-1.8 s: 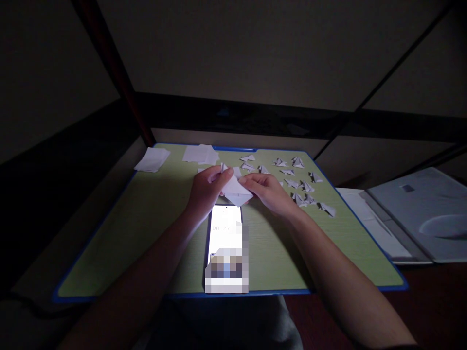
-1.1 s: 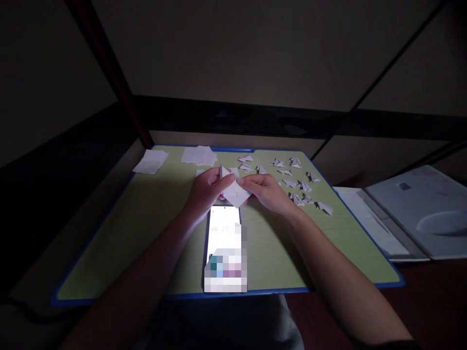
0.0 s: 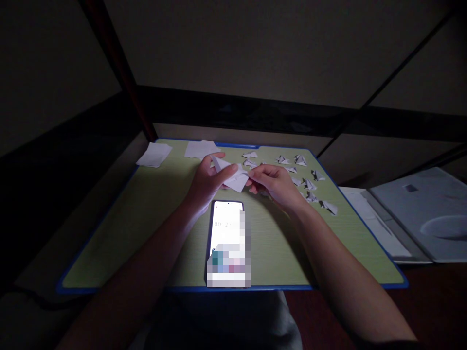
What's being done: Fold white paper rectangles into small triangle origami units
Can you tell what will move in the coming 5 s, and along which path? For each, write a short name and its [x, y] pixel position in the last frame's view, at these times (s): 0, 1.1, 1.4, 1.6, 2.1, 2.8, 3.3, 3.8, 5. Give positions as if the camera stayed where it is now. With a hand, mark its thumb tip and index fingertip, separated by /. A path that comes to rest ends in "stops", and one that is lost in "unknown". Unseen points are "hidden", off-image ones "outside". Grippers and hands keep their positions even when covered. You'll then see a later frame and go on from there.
left hand: [238, 167]/[226, 157] [237, 170]/[228, 165] [237, 172]/[228, 164] [237, 170]/[230, 163] [233, 163]/[229, 163] [236, 165]/[231, 166] [233, 163]/[227, 163] stops

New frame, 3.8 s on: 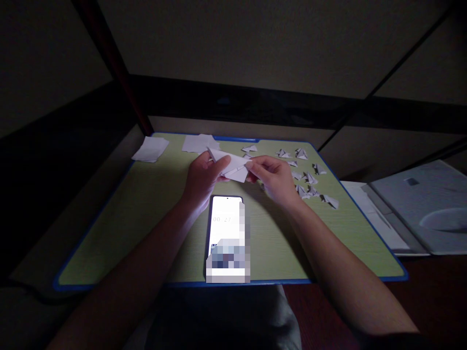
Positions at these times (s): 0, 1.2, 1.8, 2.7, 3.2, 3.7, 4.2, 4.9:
partly folded white paper: [233, 166] [235, 165] [238, 167] [245, 175] [247, 180] stops
left hand: [233, 156]/[228, 157] [231, 153]/[225, 155] [233, 156]/[228, 158] [237, 173]/[237, 169] [247, 178]/[246, 182] [247, 176]/[245, 179] [246, 175]/[245, 180] [247, 179]/[245, 182]
right hand: [245, 162]/[246, 167] [250, 158]/[251, 165] [254, 158]/[254, 162] [255, 160]/[255, 162] [253, 162]/[252, 165] [256, 161]/[251, 164] [254, 163]/[251, 165] [250, 163]/[250, 165]

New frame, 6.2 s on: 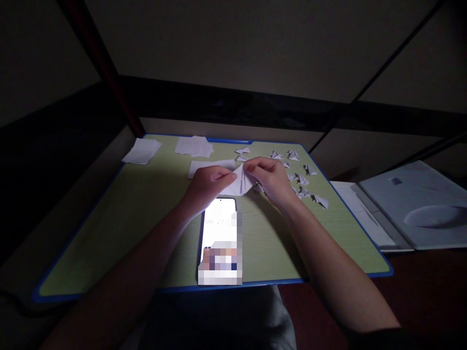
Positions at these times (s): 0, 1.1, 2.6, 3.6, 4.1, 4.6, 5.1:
right hand: [244, 169]/[242, 171] [239, 168]/[239, 169] [239, 171]/[239, 171] [235, 175]/[237, 176] [239, 170]/[240, 173] [242, 166]/[245, 171] [244, 164]/[247, 170]

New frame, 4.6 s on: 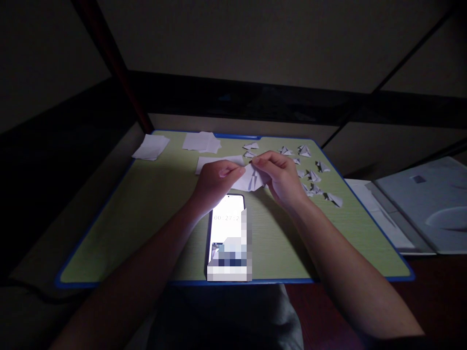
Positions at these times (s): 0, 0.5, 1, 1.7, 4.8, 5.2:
partly folded white paper: [248, 179] [250, 177] [247, 171] [251, 168] [245, 168] [249, 166]

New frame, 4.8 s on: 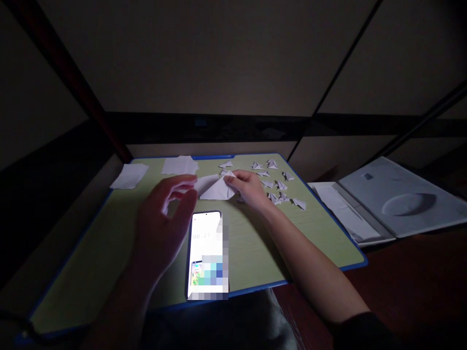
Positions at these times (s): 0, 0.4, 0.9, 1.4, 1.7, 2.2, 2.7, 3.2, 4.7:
right hand: [224, 177]/[226, 182] [224, 177]/[225, 183] [219, 184]/[224, 192] [217, 186]/[222, 191] [218, 186]/[223, 191] [219, 181]/[219, 183] [225, 176]/[225, 178] [225, 177]/[227, 181] [216, 187]/[220, 188]

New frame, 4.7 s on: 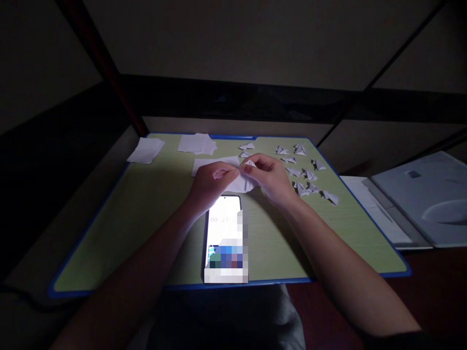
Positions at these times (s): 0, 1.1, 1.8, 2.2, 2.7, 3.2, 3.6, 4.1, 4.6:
partly folded white paper: [242, 181] [241, 174] [244, 178] [242, 184] [241, 178] [242, 175] [242, 172] stops
left hand: [238, 173]/[238, 177] [231, 169]/[231, 175] [236, 174]/[237, 178] [236, 177]/[236, 180] [235, 173]/[233, 177] [233, 170]/[232, 175] [230, 167]/[227, 172] [226, 165]/[224, 171] [230, 167]/[229, 173]
right hand: [240, 169]/[243, 170] [250, 156]/[247, 169] [247, 162]/[247, 165] [237, 174]/[238, 173] [241, 164]/[241, 169] [246, 158]/[245, 167] [249, 154]/[246, 164] [246, 157]/[244, 161] [246, 158]/[245, 165]

